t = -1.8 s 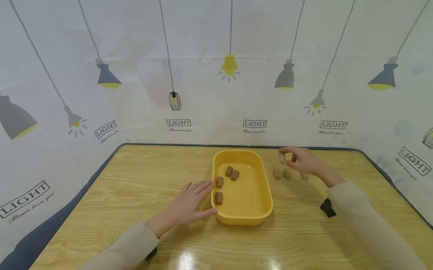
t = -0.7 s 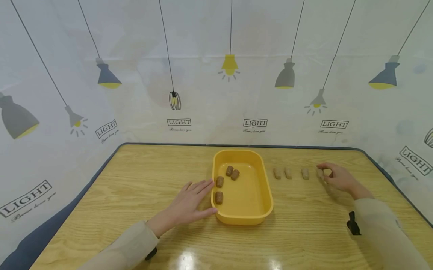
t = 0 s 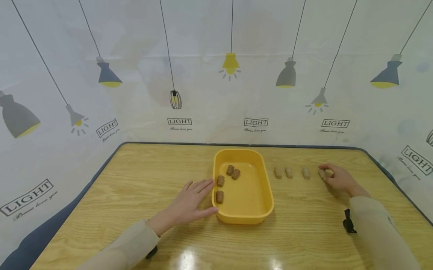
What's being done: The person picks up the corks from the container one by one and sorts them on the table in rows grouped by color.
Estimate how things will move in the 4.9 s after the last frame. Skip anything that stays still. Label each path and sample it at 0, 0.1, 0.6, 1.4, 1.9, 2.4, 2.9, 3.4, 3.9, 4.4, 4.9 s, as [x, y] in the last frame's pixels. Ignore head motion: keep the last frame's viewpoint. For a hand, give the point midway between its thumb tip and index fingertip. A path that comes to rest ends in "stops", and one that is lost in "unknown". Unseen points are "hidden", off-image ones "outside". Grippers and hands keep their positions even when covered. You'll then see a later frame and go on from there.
dark brown cork: [230, 170] [230, 170] [230, 170] [230, 170] [230, 170] [230, 170] [230, 170] [230, 170] [230, 169] [229, 165] [233, 154]
right hand: [316, 170] [316, 170] [315, 166] [274, 147] [248, 141] [232, 146] [230, 158] [228, 165] [228, 168] [229, 164] [232, 154]

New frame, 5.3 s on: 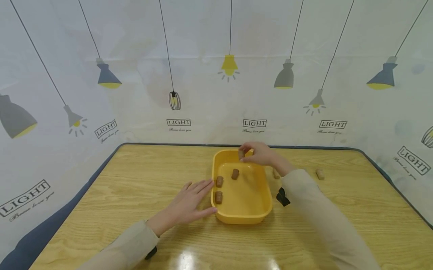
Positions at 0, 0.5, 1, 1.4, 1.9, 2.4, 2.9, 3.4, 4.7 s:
dark brown cork: [242, 154] [254, 160] [268, 168] [280, 178] [281, 188] [281, 189] [280, 189] [280, 190] hidden
right hand: [240, 155] [251, 160] [264, 166] [276, 175] [278, 184] [277, 186] [277, 187] [277, 185] [236, 150]

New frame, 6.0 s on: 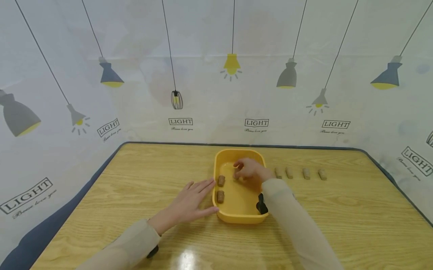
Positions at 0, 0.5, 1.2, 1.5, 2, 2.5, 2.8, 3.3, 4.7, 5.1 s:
dark brown cork: [237, 173] [237, 172] [233, 161] [238, 158] [250, 163] [261, 170] [270, 175] [282, 181] [297, 189] [295, 189]
right hand: [234, 170] [235, 172] [232, 162] [237, 159] [248, 163] [257, 170] [265, 174] [276, 180] [292, 186] [290, 186]

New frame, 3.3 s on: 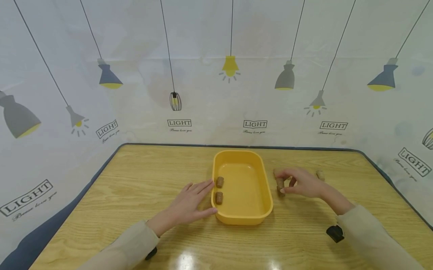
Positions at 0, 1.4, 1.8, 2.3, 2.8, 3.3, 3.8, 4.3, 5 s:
dark brown cork: [280, 182] [295, 190] stops
right hand: [275, 181] [290, 187] [289, 187] [290, 187] [289, 181] [269, 161] [240, 153] [225, 160] [221, 175]

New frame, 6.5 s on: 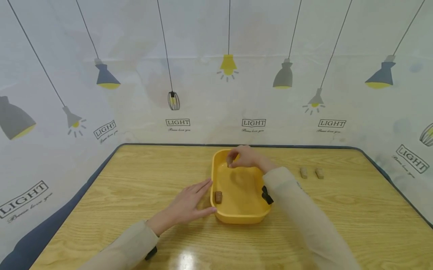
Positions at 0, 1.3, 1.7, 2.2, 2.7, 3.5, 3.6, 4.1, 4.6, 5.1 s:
dark brown cork: [229, 160] [262, 166] [272, 172] [291, 174] [306, 181] [310, 188] stops
right hand: [230, 163] [259, 167] [269, 170] [287, 172] [301, 179] [305, 185] [305, 184] [304, 184] [302, 178] [273, 164]

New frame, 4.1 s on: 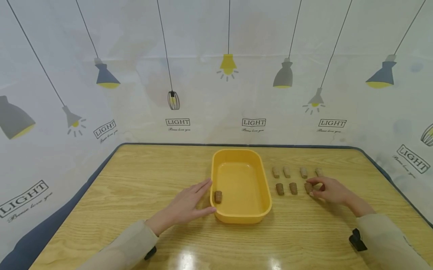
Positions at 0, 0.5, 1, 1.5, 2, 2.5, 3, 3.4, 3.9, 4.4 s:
dark brown cork: [219, 197] [219, 197] [219, 197] [219, 197] [219, 197] [219, 197] [219, 197] [219, 197] [219, 197] [224, 189]
right hand: [304, 184] [302, 178] [273, 164] [242, 161] [226, 163] [222, 173] [222, 187] [222, 192] [220, 194] [225, 187]

